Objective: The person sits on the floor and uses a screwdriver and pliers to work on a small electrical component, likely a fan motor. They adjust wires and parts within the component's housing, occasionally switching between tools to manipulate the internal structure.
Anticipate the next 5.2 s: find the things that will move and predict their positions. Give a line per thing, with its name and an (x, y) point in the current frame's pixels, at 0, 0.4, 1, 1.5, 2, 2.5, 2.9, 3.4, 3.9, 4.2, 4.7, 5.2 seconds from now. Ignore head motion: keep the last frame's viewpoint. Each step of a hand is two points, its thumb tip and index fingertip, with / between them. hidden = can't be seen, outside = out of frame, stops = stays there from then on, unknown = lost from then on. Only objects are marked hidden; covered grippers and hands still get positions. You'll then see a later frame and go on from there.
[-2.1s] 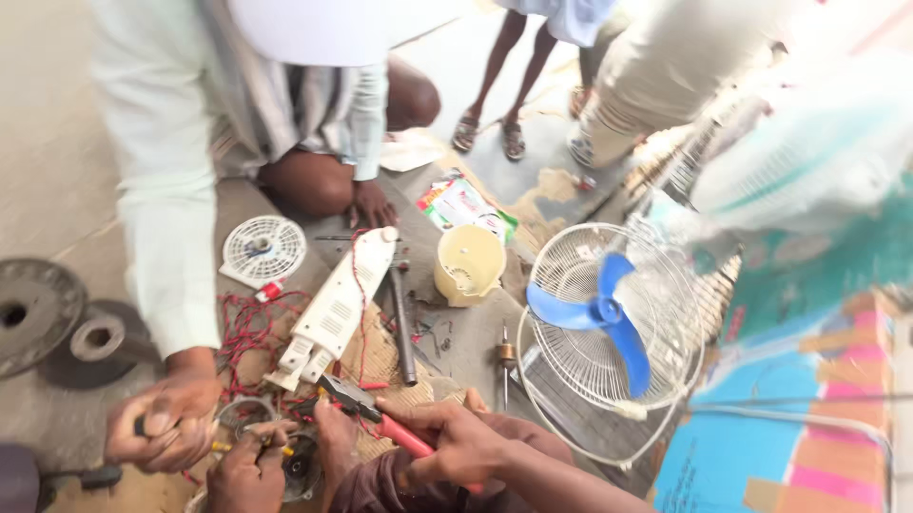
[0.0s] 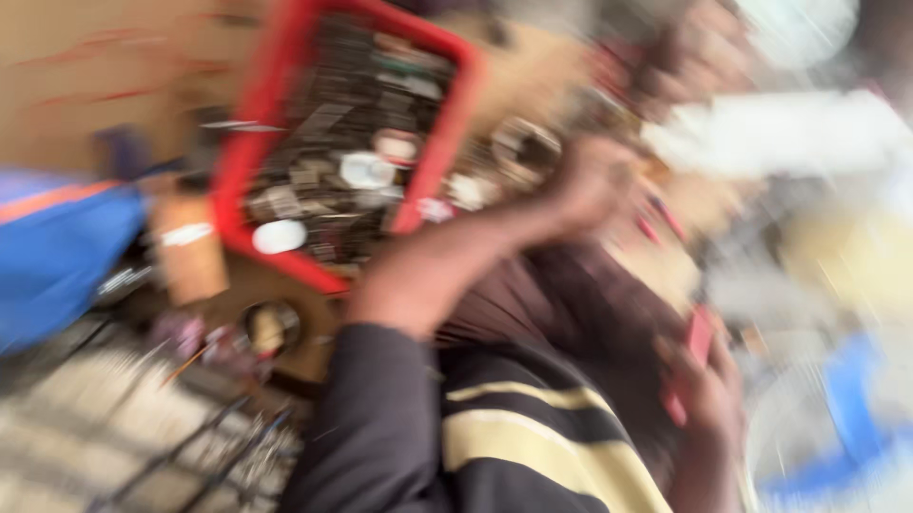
red-handled pliers: (696, 342) (692, 307) (686, 309) (683, 308) (835, 249) (804, 222) (809, 223) (810, 202) (738, 202) (726, 208) (715, 281) (612, 317)
handleless screwdriver with yellow sleeve: hidden (614, 119) (625, 123) (633, 130) (684, 151) (684, 155) (680, 151) (675, 164) (658, 170) (655, 177) (610, 154) (596, 144)
left hand: (635, 166)/(641, 169) (626, 136)/(630, 125) (629, 138)/(635, 129) (638, 144)/(644, 135) (673, 164)/(682, 157) (673, 169)/(682, 155) (674, 165)/(681, 151) (667, 181)/(678, 161) (666, 177)/(672, 167) (664, 181)/(678, 165) (611, 176)/(609, 162) (583, 146)/(583, 136)
right hand: (665, 345)/(685, 320) (657, 342)/(686, 297) (651, 342)/(688, 292) (648, 345)/(694, 291) (752, 306)/(828, 231) (738, 289)/(829, 201) (740, 293)/(830, 201) (742, 270)/(847, 172) (719, 277)/(749, 187) (709, 285)/(746, 203) (675, 342)/(684, 325) (612, 365)/(616, 297)

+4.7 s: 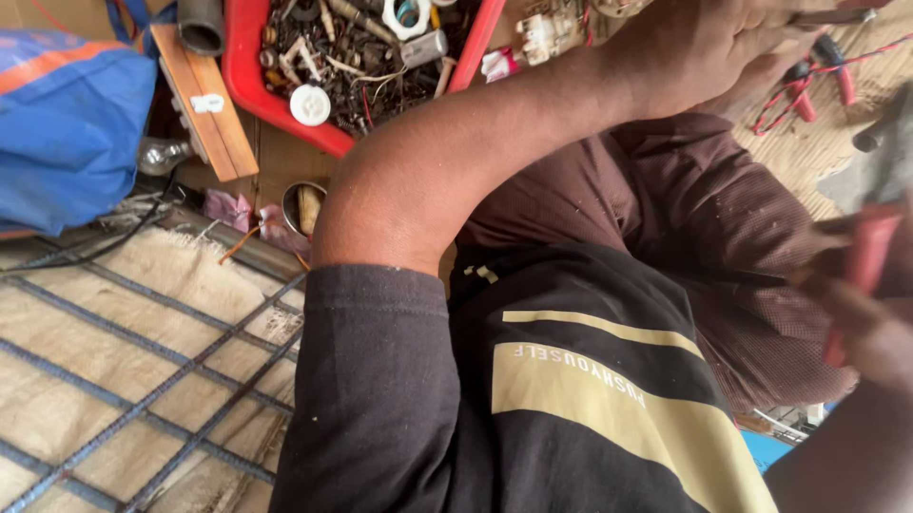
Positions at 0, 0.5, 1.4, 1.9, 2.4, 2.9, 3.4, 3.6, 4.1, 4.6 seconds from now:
red-handled pliers: (877, 221) (719, 251) (711, 253) (711, 244) (850, 237) outside outside outside outside outside
handleless screwdriver with yellow sleeve: (806, 20) (792, 1) outside outside outside (834, 3) (846, 13) (854, 7) (853, 17) (870, 6)
left hand: (796, 58)/(799, 33) (795, 1)/outside outside unknown
right hand: (790, 289)/(806, 268) (704, 307)/(730, 228) (704, 316)/(732, 239) (708, 309)/(736, 235) (870, 341)/outside outside outside outside outside outside

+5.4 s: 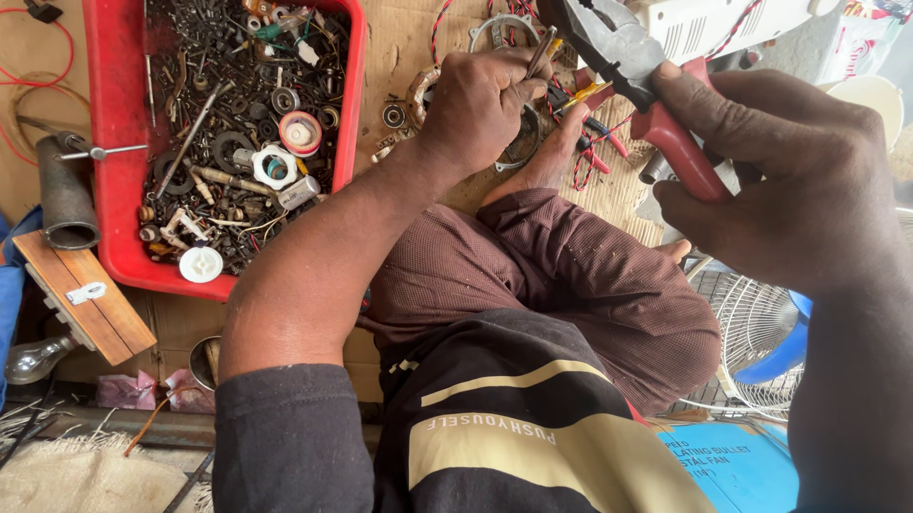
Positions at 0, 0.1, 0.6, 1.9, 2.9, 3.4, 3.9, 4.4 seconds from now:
red-handled pliers: (656, 100) (658, 100) (656, 91) (651, 93) (658, 94) (658, 66) (607, 81) (684, 52)
handleless screwdriver with yellow sleeve: (534, 68) (536, 68) (553, 80) (563, 78) (567, 77) (562, 77) (546, 86) (547, 77)
left hand: (542, 82)/(543, 77) (543, 84)/(545, 79) (567, 86)/(567, 84) (575, 87)/(582, 74) (578, 85)/(582, 78) (573, 88)/(574, 81) (565, 95)/(566, 87) (557, 98)/(556, 94)
right hand: (674, 175)/(665, 77) (676, 175)/(666, 77) (665, 168)/(665, 69) (658, 156)/(653, 67) (674, 165)/(668, 80) (672, 150)/(642, 62) (661, 129)/(629, 74) (625, 102)/(596, 36)

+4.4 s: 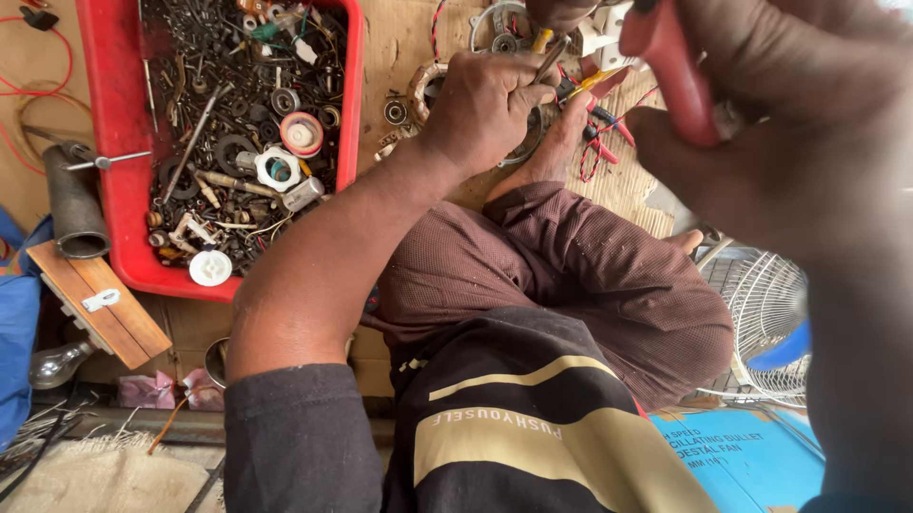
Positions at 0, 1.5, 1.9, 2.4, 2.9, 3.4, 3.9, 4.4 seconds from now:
red-handled pliers: (663, 43) (602, 79) (594, 83) (547, 104) (576, 71) (585, 77) (572, 83) (538, 110)
handleless screwdriver with yellow sleeve: (541, 74) (495, 81) (497, 85) (491, 86) (486, 87) (486, 86) (497, 88) hidden
left hand: (552, 95)/(551, 91) (515, 74)/(513, 70) (514, 78)/(514, 76) (526, 106)/(507, 120) (505, 84)/(506, 81) (504, 79)/(504, 73) (514, 78)/(514, 78) (523, 104)/(510, 112)
right hand: (609, 97)/(574, 32) (631, 160)/(605, 61) (627, 166)/(600, 70) (578, 134)/(524, 71) (595, 151)/(579, 53) (601, 164)/(588, 59) (591, 153)/(570, 69) (571, 136)/(524, 96)

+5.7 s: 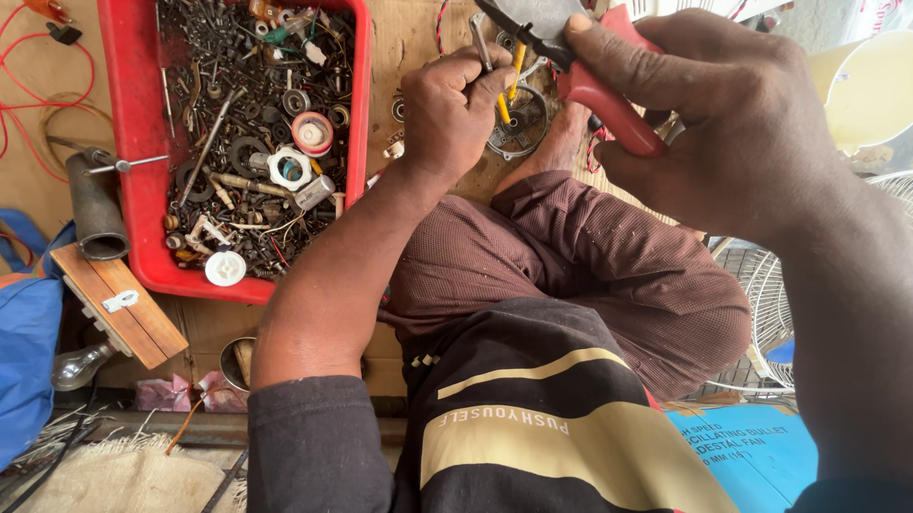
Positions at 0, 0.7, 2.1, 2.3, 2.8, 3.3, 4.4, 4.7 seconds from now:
red-handled pliers: (582, 60) (556, 17) (609, 69) (603, 75) (585, 90) (508, 126) (506, 134) (591, 111)
handleless screwdriver with yellow sleeve: (491, 74) (490, 87) (471, 99) (472, 98) (474, 102) hidden hidden (462, 125)
left hand: (510, 69)/(508, 59) (508, 86)/(505, 82) (475, 96)/(487, 96) (479, 94)/(481, 103) (485, 95)/(486, 106) (528, 144)/(515, 113) (514, 132)/(510, 129) (469, 121)/(472, 124)
right hand: (609, 130)/(587, 42) (571, 101)/(536, 33) (630, 160)/(610, 44) (636, 165)/(611, 56) (618, 171)/(582, 73) (562, 177)/(480, 119) (560, 191)/(484, 122) (636, 195)/(606, 108)

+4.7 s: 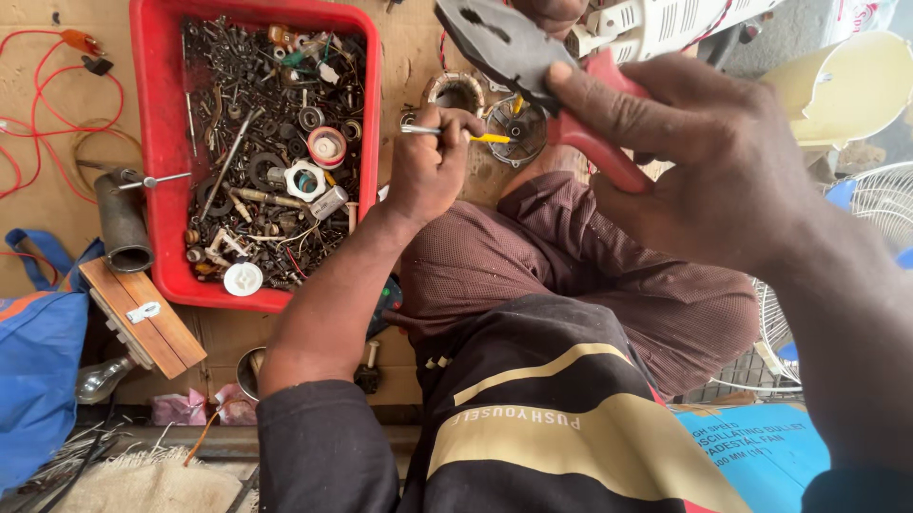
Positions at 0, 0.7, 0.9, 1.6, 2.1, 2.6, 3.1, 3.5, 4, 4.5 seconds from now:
red-handled pliers: (564, 103) (477, 161) (473, 132) (508, 131) (607, 128) (578, 149) (553, 168) (571, 181) (670, 144) (656, 131)
handleless screwdriver with yellow sleeve: (454, 134) hidden hidden hidden (466, 144) (467, 138) (483, 133) (496, 130) (512, 126) hidden
left hand: (460, 129)/(463, 132) (516, 153)/(520, 133) (514, 149)/(515, 129) (531, 158)/(525, 143) (474, 132)/(475, 139) (478, 125)/(478, 132) (530, 140)/(526, 125) (543, 155)/(546, 150) (531, 126)/(535, 124) (584, 116)/(582, 116)
right hand: (613, 179)/(574, 96) (511, 195)/(441, 144) (522, 182)/(443, 133) (516, 186)/(467, 124) (636, 206)/(619, 135) (612, 214)/(583, 150) (553, 197)/(512, 149) (588, 225)/(555, 169) (659, 228)/(675, 146) (662, 187)/(670, 109)

